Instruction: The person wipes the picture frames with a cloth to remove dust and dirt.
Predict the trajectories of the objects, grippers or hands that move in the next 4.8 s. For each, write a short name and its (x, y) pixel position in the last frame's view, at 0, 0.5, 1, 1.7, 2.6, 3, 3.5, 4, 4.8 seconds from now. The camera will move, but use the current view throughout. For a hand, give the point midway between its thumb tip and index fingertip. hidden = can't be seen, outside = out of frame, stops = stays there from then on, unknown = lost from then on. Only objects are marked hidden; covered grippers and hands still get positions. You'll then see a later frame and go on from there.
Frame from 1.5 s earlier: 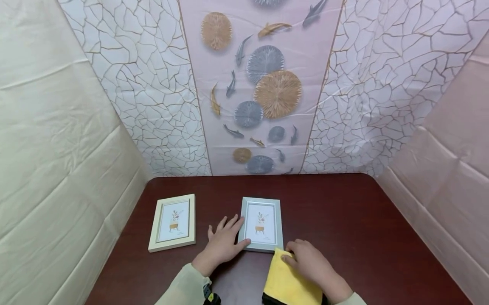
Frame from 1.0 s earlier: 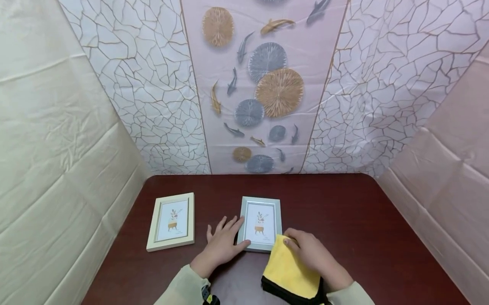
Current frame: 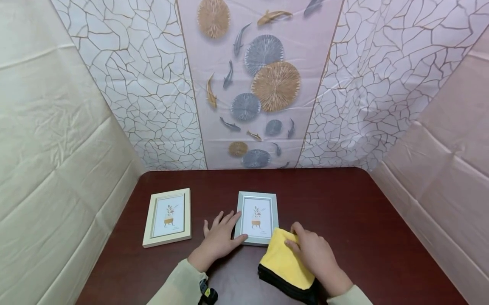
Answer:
yellow cloth with black trim: (287, 263) (285, 257) (285, 256) (284, 256) (280, 238) (280, 228) (279, 218) (274, 217) (265, 214)
right hand: (293, 236) (285, 231) (280, 238) (281, 233) (278, 217) (278, 209) (277, 200) (274, 198) (263, 197)

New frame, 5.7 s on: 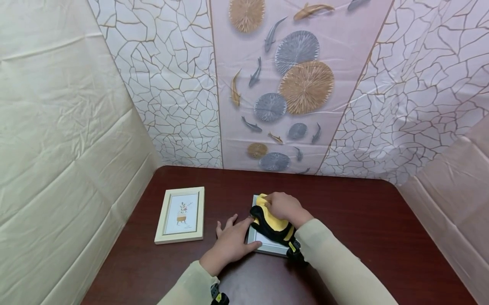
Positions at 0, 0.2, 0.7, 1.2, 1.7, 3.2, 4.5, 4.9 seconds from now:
yellow cloth with black trim: (272, 220) (272, 220) (273, 221) (282, 222) (290, 223) (297, 253) (296, 261) (296, 261)
right hand: (268, 201) (267, 201) (271, 201) (282, 203) (291, 205) (294, 228) (287, 242) (287, 240)

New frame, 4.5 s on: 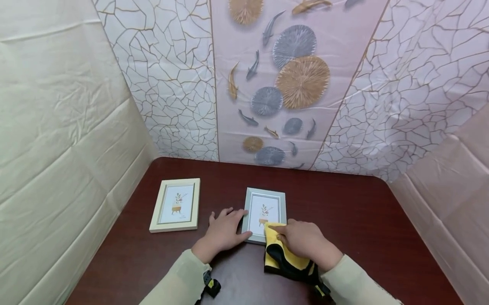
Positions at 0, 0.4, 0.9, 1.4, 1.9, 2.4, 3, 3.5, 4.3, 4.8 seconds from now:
yellow cloth with black trim: (288, 252) (288, 252) (287, 246) (286, 235) (286, 229) (284, 221) (281, 222) (281, 221) (273, 220) (270, 220)
right hand: (280, 234) (280, 232) (280, 226) (279, 215) (280, 209) (281, 204) (280, 206) (279, 207) (270, 206) (265, 204)

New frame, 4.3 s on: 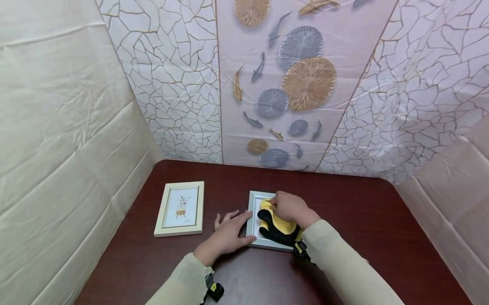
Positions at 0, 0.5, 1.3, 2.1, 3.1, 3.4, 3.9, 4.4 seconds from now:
yellow cloth with black trim: (279, 224) (275, 223) (274, 224) (276, 241) (279, 250) (280, 251) (293, 254) (301, 255)
right hand: (276, 209) (270, 206) (268, 209) (267, 224) (271, 235) (271, 235) (286, 238) (292, 239)

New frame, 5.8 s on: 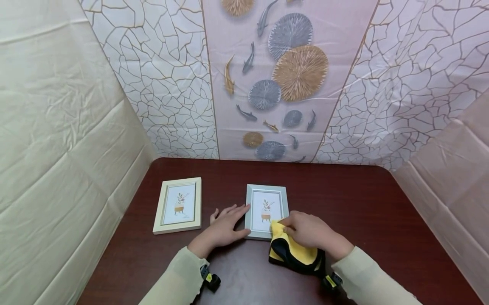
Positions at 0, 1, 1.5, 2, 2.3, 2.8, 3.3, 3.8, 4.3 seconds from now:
yellow cloth with black trim: (295, 248) (277, 258) (276, 258) (280, 258) (286, 258) (305, 260) (307, 261) (291, 277) (283, 277)
right hand: (286, 229) (267, 237) (265, 238) (271, 240) (277, 240) (294, 237) (297, 239) (280, 252) (286, 253)

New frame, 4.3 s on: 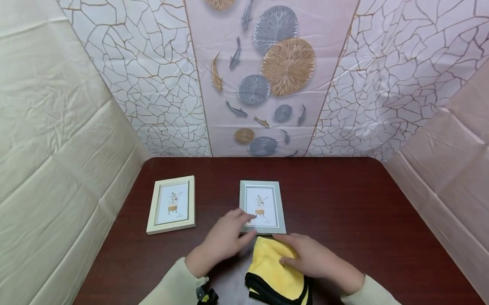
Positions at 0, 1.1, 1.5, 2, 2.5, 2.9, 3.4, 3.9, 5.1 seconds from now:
yellow cloth with black trim: (277, 271) (256, 275) (239, 269) (237, 259) (242, 259) (241, 258) (241, 256) (238, 254) (239, 235)
left hand: (261, 224) (264, 252) (239, 237) (242, 227) (245, 230) (243, 226) (247, 227) (245, 222) (246, 205)
right hand: (279, 248) (262, 280) (262, 279) (269, 268) (279, 225) (284, 200) (283, 203) stops

